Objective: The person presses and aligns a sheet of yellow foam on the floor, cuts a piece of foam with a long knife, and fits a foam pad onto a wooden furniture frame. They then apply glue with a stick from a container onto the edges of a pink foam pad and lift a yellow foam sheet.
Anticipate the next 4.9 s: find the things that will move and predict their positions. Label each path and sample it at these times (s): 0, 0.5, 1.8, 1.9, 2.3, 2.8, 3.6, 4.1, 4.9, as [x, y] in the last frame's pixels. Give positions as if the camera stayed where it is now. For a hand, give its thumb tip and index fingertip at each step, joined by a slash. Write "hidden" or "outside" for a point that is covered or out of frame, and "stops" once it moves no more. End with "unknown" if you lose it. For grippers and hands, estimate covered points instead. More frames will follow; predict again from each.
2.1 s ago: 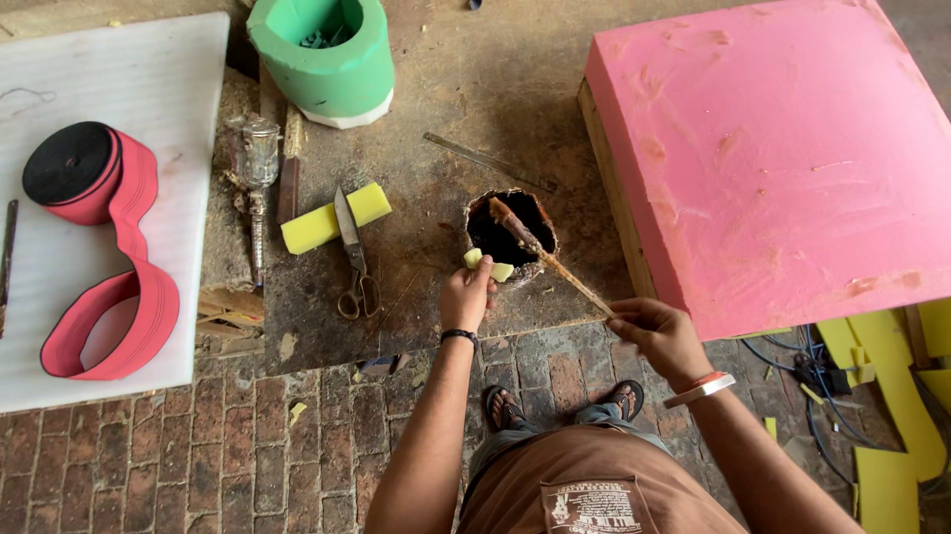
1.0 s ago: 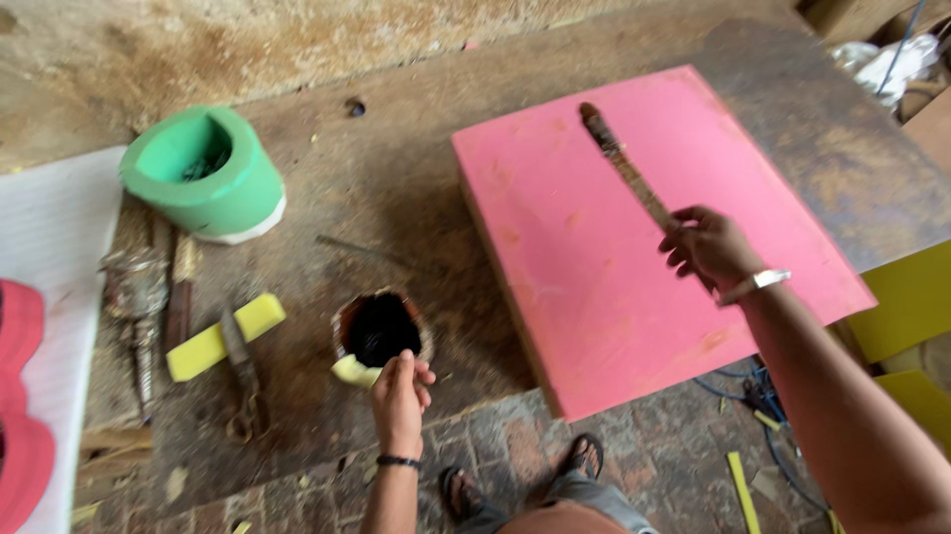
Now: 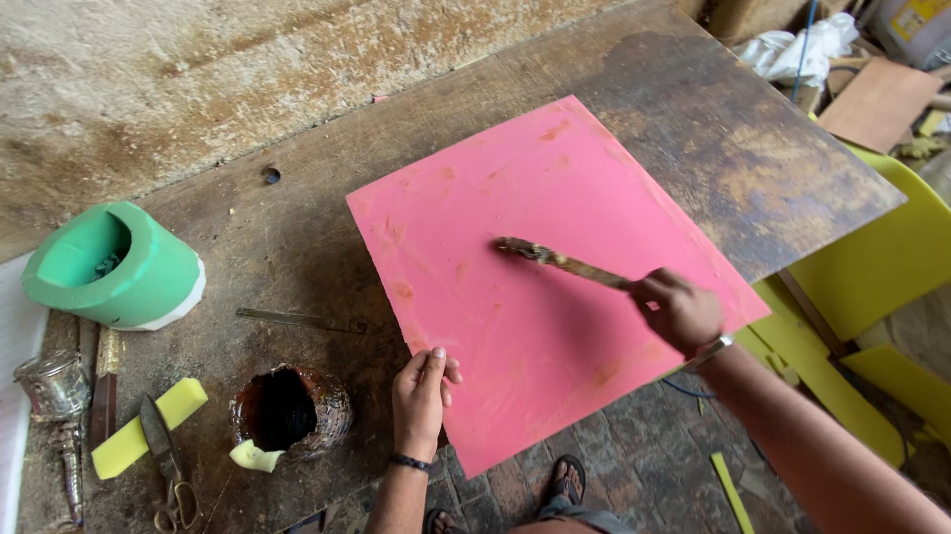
wooden glue stick: [582, 268] [634, 407] [677, 270] [700, 338] [747, 344] [752, 336] [684, 357] [612, 236] [493, 361]
left hand: [437, 349]/[456, 367] [471, 366]/[483, 389] [453, 371]/[468, 388] [477, 363]/[490, 381] [508, 367]/[519, 387] [475, 378]/[489, 396] [517, 364]/[528, 382] [468, 375]/[484, 391] [381, 382]/[402, 395]
right hand: [645, 280]/[645, 280] [713, 440]/[727, 450] [726, 303]/[715, 303] [769, 381]/[773, 400] [783, 409]/[799, 387] [790, 411]/[790, 419] [681, 414]/[669, 439] [618, 276]/[627, 292] [546, 395]/[554, 415]

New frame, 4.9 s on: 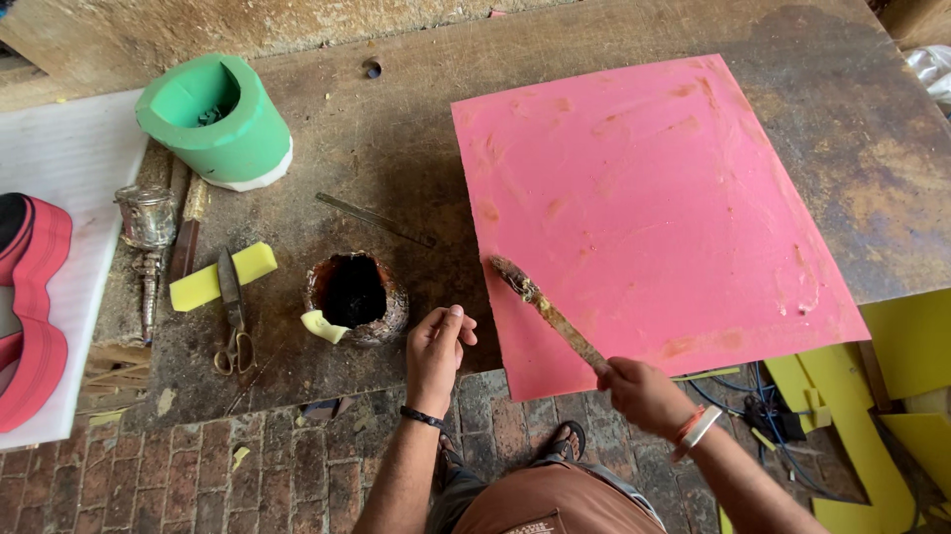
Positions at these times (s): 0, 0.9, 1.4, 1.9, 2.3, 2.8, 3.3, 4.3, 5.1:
wooden glue stick: [556, 320] [528, 207] [507, 158] [529, 239] [578, 342] [822, 405] [815, 399] [385, 323] [356, 320]
left hand: [455, 309]/[471, 326] [403, 320]/[421, 337] [413, 325]/[430, 342] [388, 336]/[405, 351] [457, 329]/[468, 350] [543, 331]/[548, 353] [606, 336]/[608, 359] [339, 318]/[362, 339] [348, 316]/[357, 323]
right hand: [602, 367]/[602, 389] [564, 257]/[558, 235] [532, 197]/[531, 179] [562, 293]/[553, 265] [619, 417]/[628, 387] [802, 481]/[833, 473] [805, 500]/[823, 476] [428, 356]/[419, 336] [487, 461]/[499, 437]

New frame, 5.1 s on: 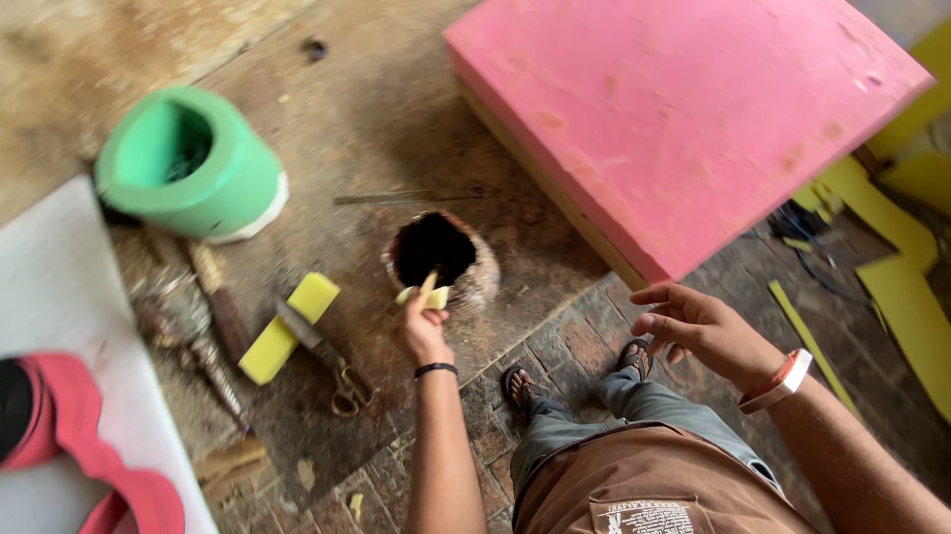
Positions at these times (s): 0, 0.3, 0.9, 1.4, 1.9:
left hand: [415, 288]/[426, 292] [407, 299]/[422, 309] [639, 312]/[644, 329] outside outside
right hand: [650, 320]/[638, 302] [715, 364]/[700, 336] outside outside outside

